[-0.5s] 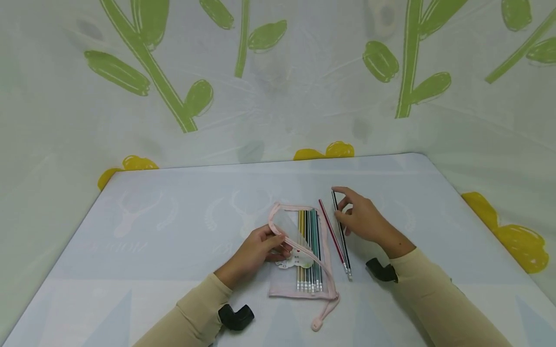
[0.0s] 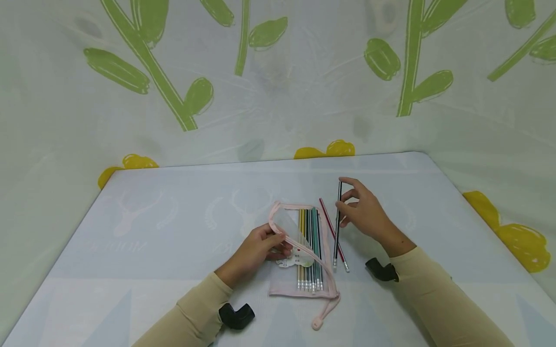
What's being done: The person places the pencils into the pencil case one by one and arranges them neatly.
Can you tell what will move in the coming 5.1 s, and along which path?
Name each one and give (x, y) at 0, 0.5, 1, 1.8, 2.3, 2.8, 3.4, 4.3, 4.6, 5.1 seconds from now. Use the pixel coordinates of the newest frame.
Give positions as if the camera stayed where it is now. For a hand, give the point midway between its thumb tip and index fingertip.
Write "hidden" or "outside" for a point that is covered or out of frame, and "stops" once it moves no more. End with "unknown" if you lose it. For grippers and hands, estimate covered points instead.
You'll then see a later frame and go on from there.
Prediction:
dark striped pencil: (337, 225) (331, 227) (328, 229) (324, 232) (320, 235) (316, 240) (311, 246) stops
right hand: (336, 191) (330, 195) (330, 195) (326, 199) (322, 201) (314, 206) (309, 213) (308, 216) (307, 217) (310, 211)

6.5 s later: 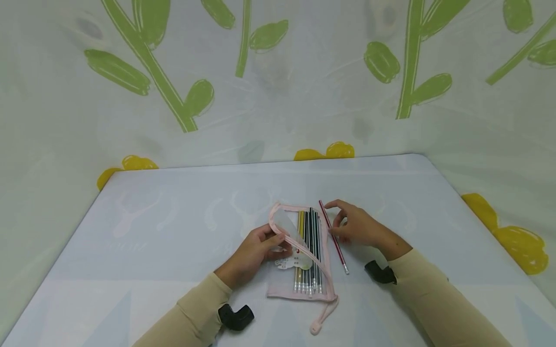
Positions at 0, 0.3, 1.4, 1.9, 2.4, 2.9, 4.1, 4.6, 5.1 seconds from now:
red striped pencil: (334, 237) (333, 237) (336, 236) (335, 231) (335, 228) (333, 227) (332, 220) (325, 223) (320, 231)
right hand: (326, 219) (324, 221) (328, 220) (329, 215) (330, 209) (330, 206) (334, 195) (326, 199) (320, 207)

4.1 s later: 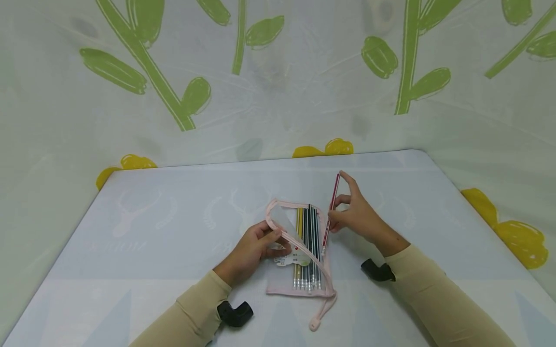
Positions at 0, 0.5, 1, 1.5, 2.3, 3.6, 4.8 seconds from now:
red striped pencil: (330, 217) (323, 221) (318, 229) (316, 232) (315, 243) (315, 249) (314, 250)
right hand: (332, 192) (324, 196) (318, 205) (316, 207) (310, 217) (310, 223) (318, 214)

